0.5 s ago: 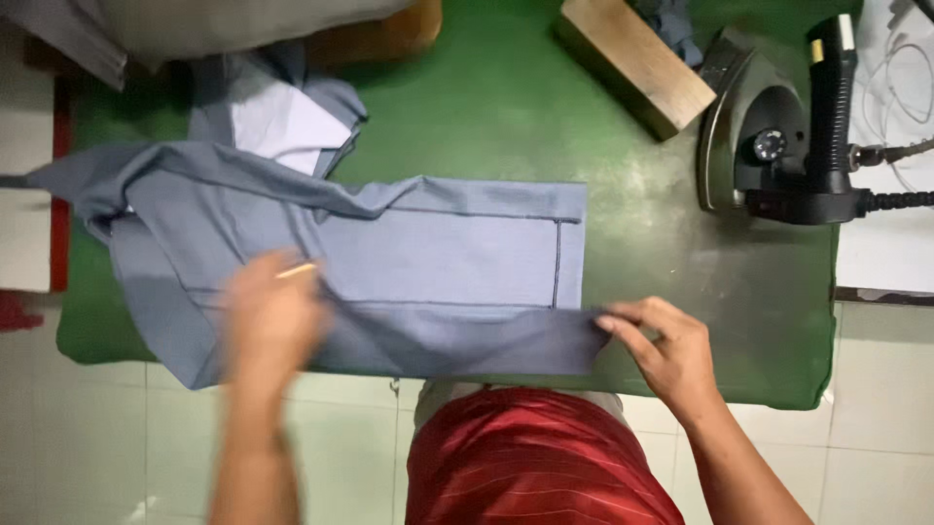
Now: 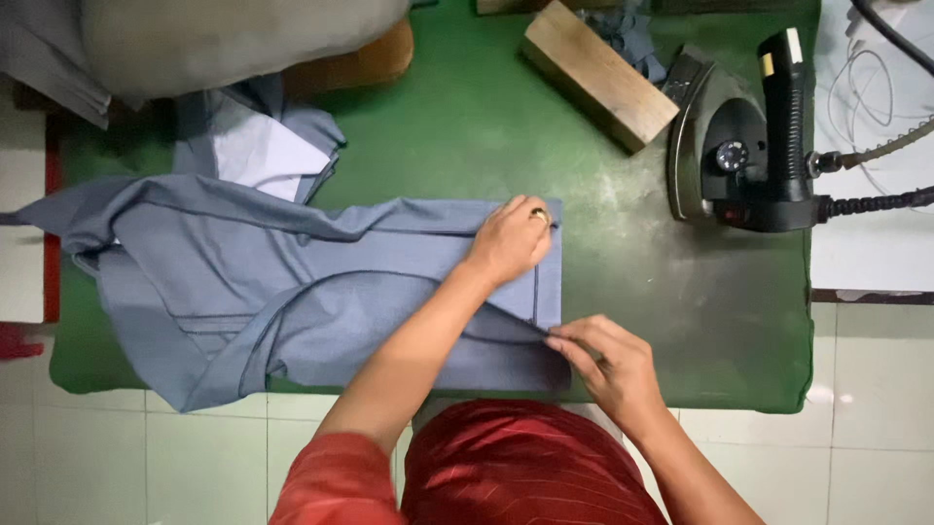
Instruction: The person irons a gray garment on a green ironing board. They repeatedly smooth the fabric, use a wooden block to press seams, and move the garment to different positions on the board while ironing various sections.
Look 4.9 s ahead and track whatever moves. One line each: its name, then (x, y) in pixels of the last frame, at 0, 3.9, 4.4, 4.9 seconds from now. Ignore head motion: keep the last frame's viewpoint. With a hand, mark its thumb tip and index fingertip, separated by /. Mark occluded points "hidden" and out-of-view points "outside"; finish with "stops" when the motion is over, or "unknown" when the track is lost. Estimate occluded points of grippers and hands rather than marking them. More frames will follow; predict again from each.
gray-blue trousers: (292, 284) (305, 227) (300, 233) (322, 235)
left hand: (548, 237)/(540, 236) (221, 329)/(210, 290) (604, 359)/(570, 292) (265, 303)/(264, 339)
right hand: (548, 349)/(550, 344) (569, 265)/(575, 251) (566, 228)/(571, 216) (593, 342)/(596, 338)

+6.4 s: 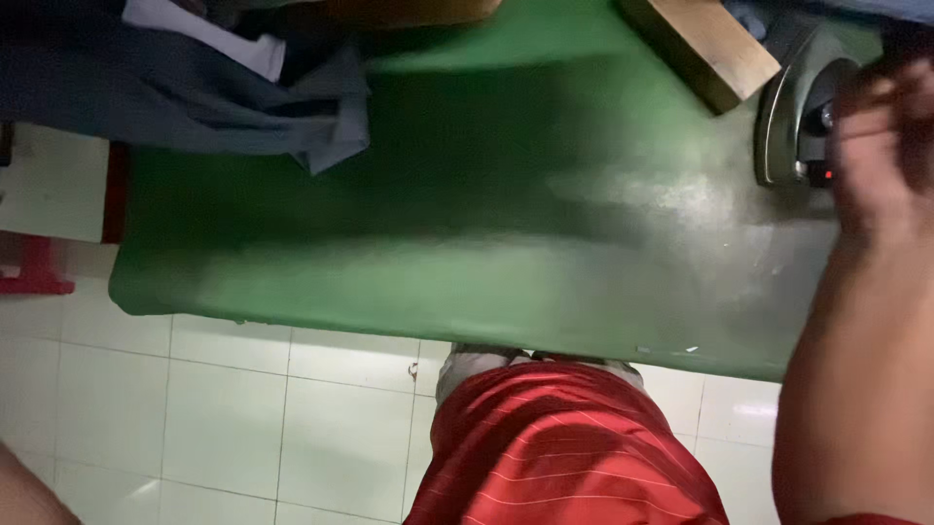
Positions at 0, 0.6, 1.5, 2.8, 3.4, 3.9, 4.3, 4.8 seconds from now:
gray-blue trousers: (219, 80) (344, 187) (343, 223) (345, 218) (363, 214) (351, 212) (361, 213) (372, 215)
left hand: outside (208, 260)/(201, 274) (333, 187)/(325, 181) (408, 221)/(386, 179) (513, 237)/(512, 201) (382, 197)/(368, 155) (666, 228)/(685, 201) (683, 183)/(681, 175)
right hand: outside (670, 284)/(674, 287) (657, 199)/(672, 192) (563, 248)/(605, 204) (672, 246)/(681, 241) (676, 239)/(683, 244) (642, 318)/(641, 324) (667, 313)/(675, 329)

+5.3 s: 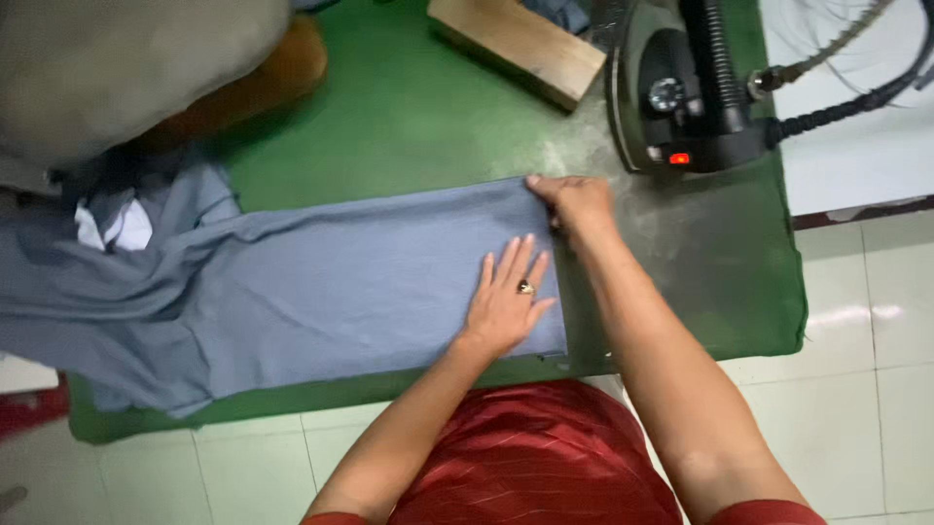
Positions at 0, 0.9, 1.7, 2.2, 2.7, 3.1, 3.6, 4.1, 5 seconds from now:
black steam iron: (683, 85) (683, 85) (683, 85) (683, 85) (681, 90) (587, 258) (505, 283) (289, 314) (339, 281)
left hand: (555, 308)/(546, 262) (559, 318)/(546, 264) (530, 231)/(541, 218) (538, 257)/(543, 212) (580, 392)/(572, 338) (470, 318)/(438, 278) (326, 318)/(283, 293) (221, 357)/(186, 335) (532, 371)/(490, 327)
right hand: (532, 188)/(539, 194) (529, 190)/(542, 192) (563, 227)/(568, 215) (509, 372)/(527, 314) (667, 34)/(674, 38) (530, 250)/(575, 236) (423, 281)/(476, 276) (190, 360)/(242, 335) (263, 338)/(304, 292)

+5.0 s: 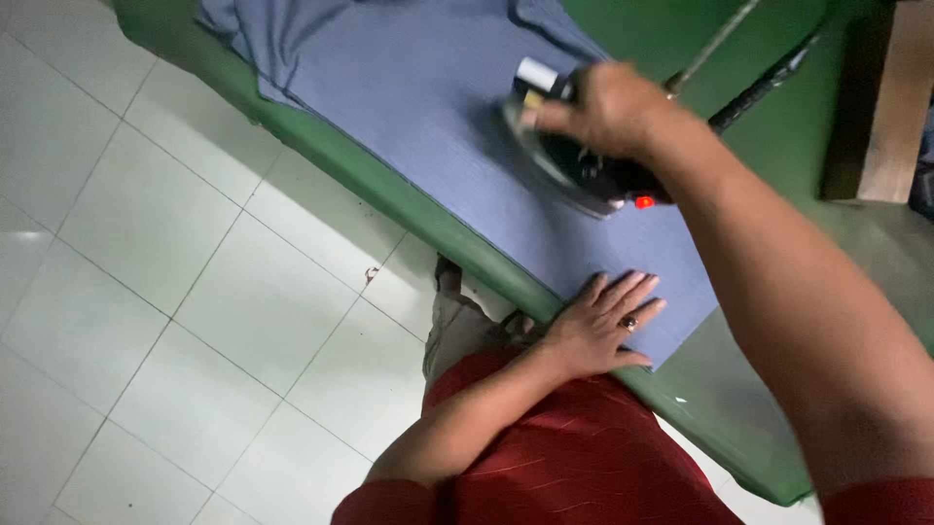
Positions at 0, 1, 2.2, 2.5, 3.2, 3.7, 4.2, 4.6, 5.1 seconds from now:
black steam iron: (581, 146) (707, 301) (735, 280) (668, 191) (486, 145) (512, 180) (708, 333) (715, 349) (741, 327)
left hand: (649, 368)/(665, 308) (649, 430)/(668, 402) (645, 289)/(637, 231) (579, 157)/(573, 105) (348, 67)/(346, 23) (422, 114)/(419, 52) (544, 162)/(546, 117) (782, 244)/(801, 222) (776, 204)/(793, 194)
right hand: (522, 128)/(581, 127) (670, 318)/(702, 309) (738, 237)/(755, 258) (652, 133)/(677, 161) (400, 113)/(448, 139) (456, 130)/(491, 161) (755, 284)/(754, 329) (776, 306)/(761, 351) (816, 279)/(794, 323)

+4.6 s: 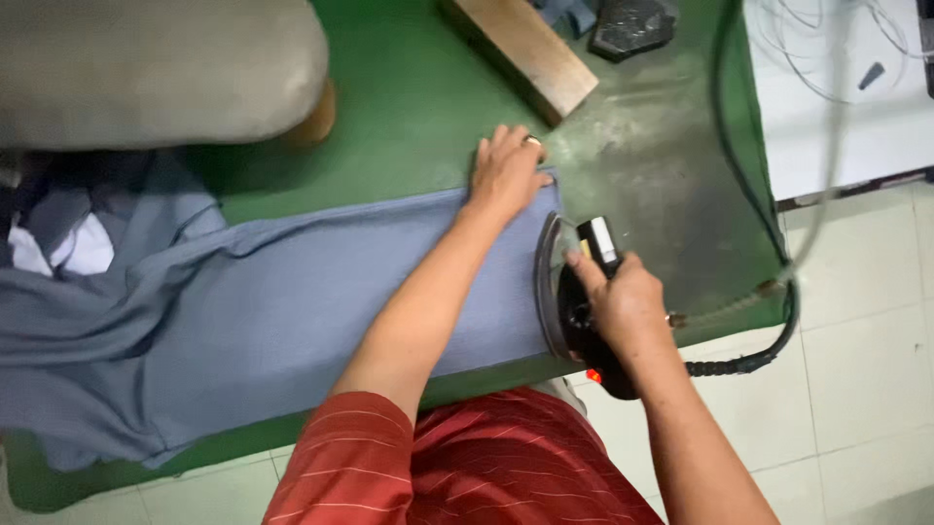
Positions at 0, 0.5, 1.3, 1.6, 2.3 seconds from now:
black steam iron: (591, 299) (589, 273) (597, 364) (613, 372) (612, 270)
left hand: (552, 186)/(545, 163) (514, 175)/(516, 159) (501, 319)/(480, 269) (500, 318)/(480, 268) (491, 151)/(529, 94)
right hand: (573, 261)/(609, 283) (569, 226)/(602, 249) (579, 339)/(615, 346) (587, 392)/(620, 370) (578, 260)/(618, 264)

